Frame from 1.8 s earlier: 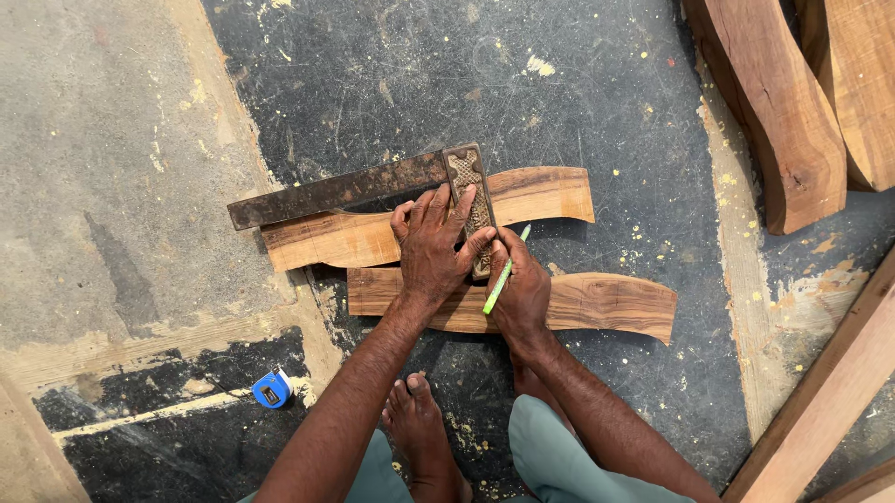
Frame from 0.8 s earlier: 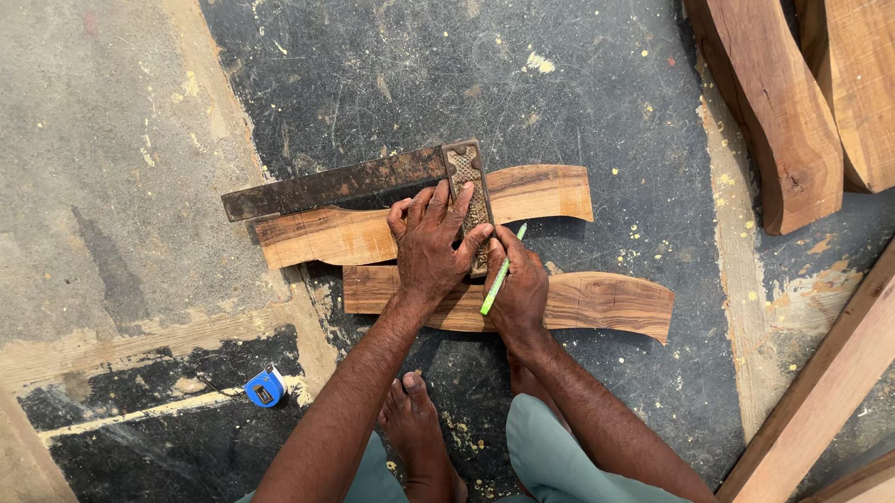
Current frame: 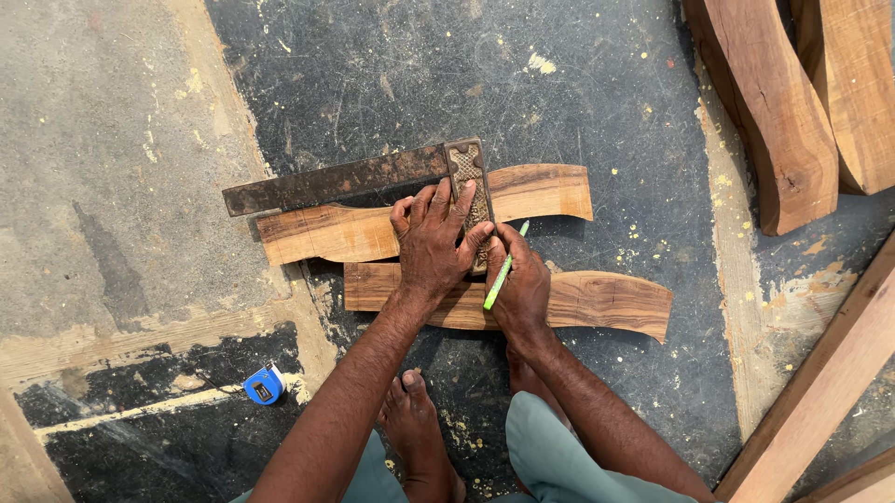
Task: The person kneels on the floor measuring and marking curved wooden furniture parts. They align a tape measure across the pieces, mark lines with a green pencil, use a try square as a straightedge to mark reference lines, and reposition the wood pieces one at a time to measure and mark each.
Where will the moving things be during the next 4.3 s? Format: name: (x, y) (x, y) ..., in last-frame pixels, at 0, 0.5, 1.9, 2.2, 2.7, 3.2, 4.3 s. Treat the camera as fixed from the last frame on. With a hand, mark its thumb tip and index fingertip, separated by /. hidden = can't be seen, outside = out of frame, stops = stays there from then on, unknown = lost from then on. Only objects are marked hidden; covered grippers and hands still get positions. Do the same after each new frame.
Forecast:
metal try square with ornate handle: (467, 176) (470, 173) (493, 166) (501, 164) stops
green pencil: (505, 267) (529, 214) (540, 227) (555, 221) (548, 226) (548, 226) (565, 207)
left hand: (491, 227)/(470, 183) (494, 221)/(476, 178) (514, 217)/(494, 174) (523, 221)/(500, 173) (517, 224)/(495, 178) (515, 224)/(494, 178) (521, 221)/(502, 176)
right hand: (494, 243)/(498, 230) (498, 197)/(499, 179) (515, 240)/(516, 224) (523, 237)/(521, 222) (519, 241)/(517, 225) (519, 240)/(515, 226) (546, 220)/(544, 215)

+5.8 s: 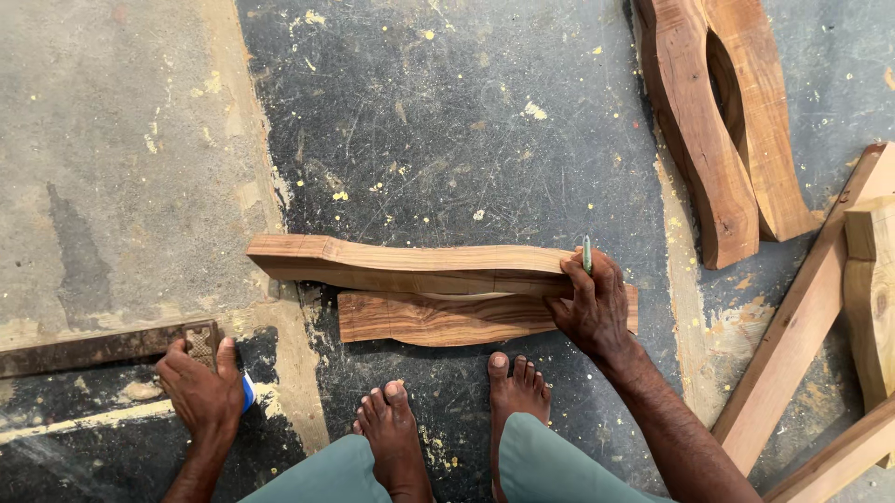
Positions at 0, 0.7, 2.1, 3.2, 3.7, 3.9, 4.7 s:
green pencil: (587, 256) (590, 204) (625, 271) (620, 266) (619, 267) (617, 268) (639, 279)
curved wooden leg with pale side: (427, 265) (441, 226) (468, 198) stops
curved dark-grained wooden leg: (482, 320) (482, 320) (456, 277) (463, 262) (464, 263) (458, 264) (452, 266)
left hand: (233, 338)/(176, 339) (313, 249)/(290, 234) (346, 266)/(303, 189) (352, 256)/(284, 182) (352, 256)/(289, 184) (350, 259)/(288, 189) (334, 271)/(307, 199)
right hand: (554, 292)/(565, 261) (579, 232)/(581, 220) (562, 326)/(617, 251) (564, 298)/(600, 253) (561, 295)/(599, 251) (562, 298)/(599, 255) (612, 287)/(630, 256)

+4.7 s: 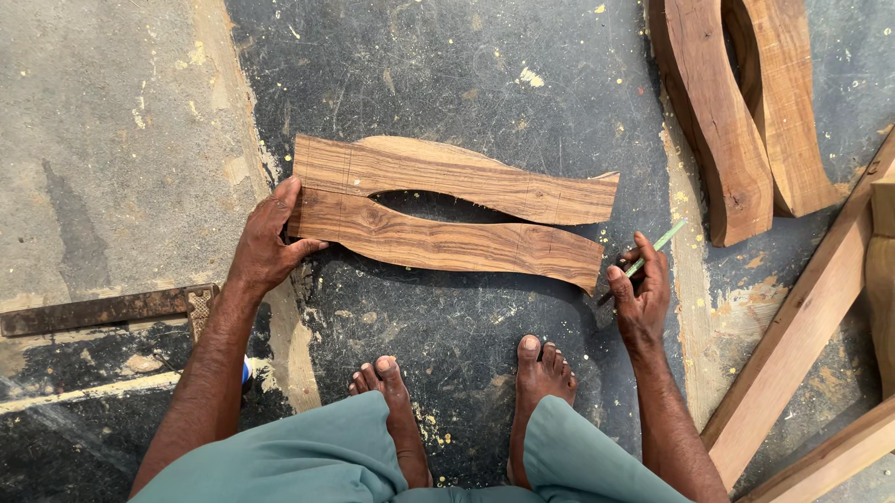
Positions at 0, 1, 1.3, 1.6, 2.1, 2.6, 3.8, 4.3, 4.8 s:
green pencil: (643, 260) (528, 131) (594, 137) (629, 174) (604, 226) (531, 153) (385, 71) (386, 67) (419, 64)
curved wooden leg with pale side: (456, 176) (450, 163) (457, 167) (469, 163) (470, 180) (467, 175) (455, 183) (451, 185) (451, 177)
curved dark-grained wooden leg: (447, 246) (445, 240) (451, 240) (444, 232) (432, 244) (437, 244) (410, 243) (408, 243) (429, 246)
left hand: (328, 250)/(298, 176) (309, 256)/(349, 147) (303, 245)/(355, 150) (297, 211)/(375, 125) (292, 208)/(390, 148) (304, 216)/(397, 153) (372, 156)/(324, 111) (376, 150)/(323, 105) (372, 166)/(328, 120)
right hand: (614, 268)/(635, 236) (486, 199)/(507, 124) (540, 196)/(571, 133) (584, 208)/(610, 166) (568, 258)/(588, 224) (493, 217)/(520, 152) (377, 157)/(387, 104) (372, 158)/(382, 102) (382, 150)/(397, 57)

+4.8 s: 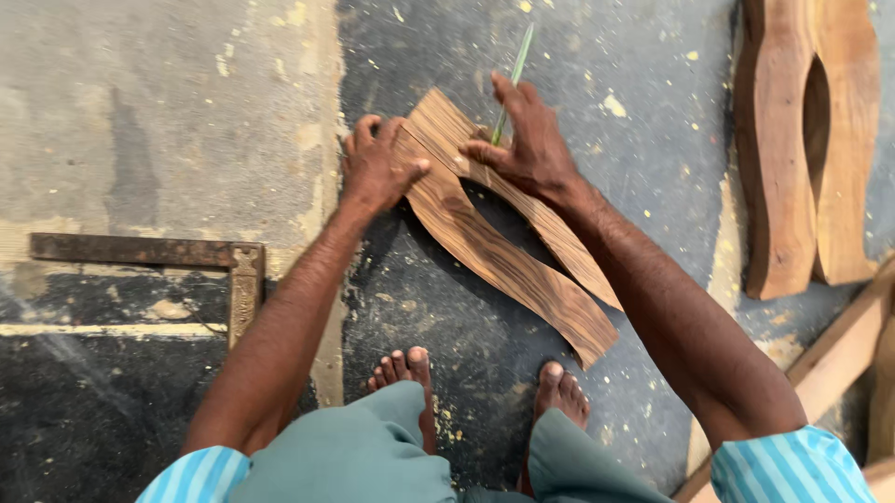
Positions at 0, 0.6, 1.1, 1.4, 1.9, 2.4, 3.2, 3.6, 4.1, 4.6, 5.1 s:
metal try square with ornate handle: (246, 284) (246, 284) (246, 284) (246, 284) (244, 272) (233, 267) stops
green pencil: (513, 81) (777, 291) (712, 251) (669, 259) (673, 228) (691, 253) (680, 232) (649, 151) (646, 155) (650, 153) (654, 150)
blue tape measure: (267, 327) (267, 327) (267, 327) (267, 327) (261, 321) (256, 316) (486, 331) (489, 312) (497, 313) (509, 302) (513, 303)
left hand: (437, 166)/(403, 113) (312, 361)/(258, 339) (337, 375)/(299, 365) (338, 361)/(306, 347) (261, 297)/(220, 291) (286, 310)/(260, 304) (502, 323)/(488, 324) (497, 300)/(492, 298) (504, 299)/(501, 290) (522, 286)/(513, 287) (524, 287)/(513, 288)
right hand: (457, 154)/(493, 69) (778, 286)/(746, 289) (701, 267)/(683, 278) (643, 261)/(628, 260) (646, 238)/(636, 231) (661, 259)/(647, 264) (649, 264)/(649, 265) (614, 183)/(616, 173) stops

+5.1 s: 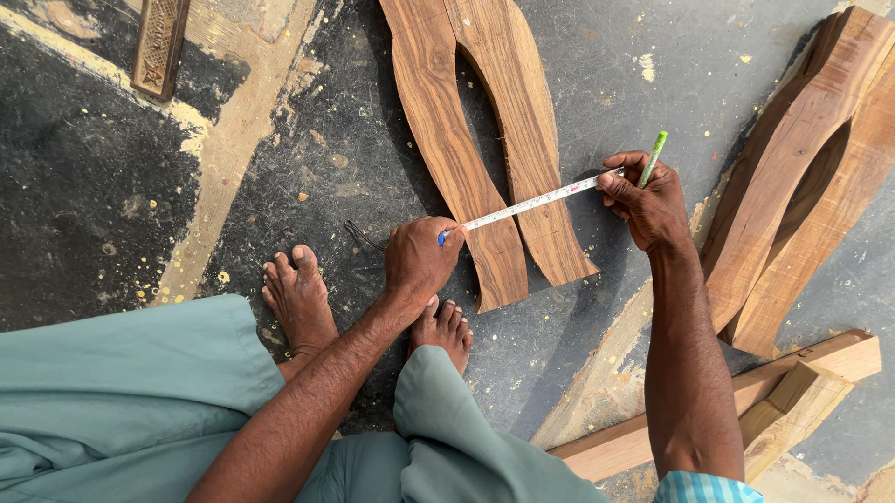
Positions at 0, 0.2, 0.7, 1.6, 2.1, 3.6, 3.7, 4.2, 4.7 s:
green pencil: (652, 161) (650, 160) (650, 160) (656, 183) stops
blue tape measure: (443, 239) (443, 238) (444, 239) (455, 264) stops
left hand: (462, 233)/(452, 231) (461, 232)/(452, 233) (461, 231)/(451, 234) (472, 256)/(462, 263) stops
right hand: (603, 177)/(607, 165) (601, 177)/(606, 167) (602, 177)/(606, 165) (610, 199)/(613, 188) stops

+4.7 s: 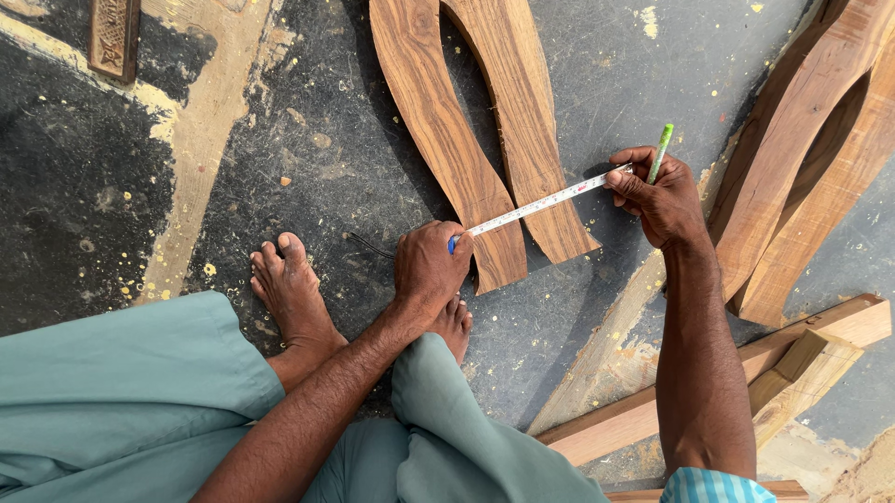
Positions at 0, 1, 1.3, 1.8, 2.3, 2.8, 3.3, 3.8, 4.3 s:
green pencil: (659, 155) (659, 154) (658, 155) (731, 162) (598, 243) (583, 234) stops
right hand: (612, 173)/(614, 161) (612, 174)/(614, 163) (611, 175)/(614, 164) (699, 144)/(689, 160) (561, 234)/(554, 222) (540, 227)/(540, 215) (541, 226)/(541, 216) (544, 225)/(542, 216) (537, 231)/(537, 221)

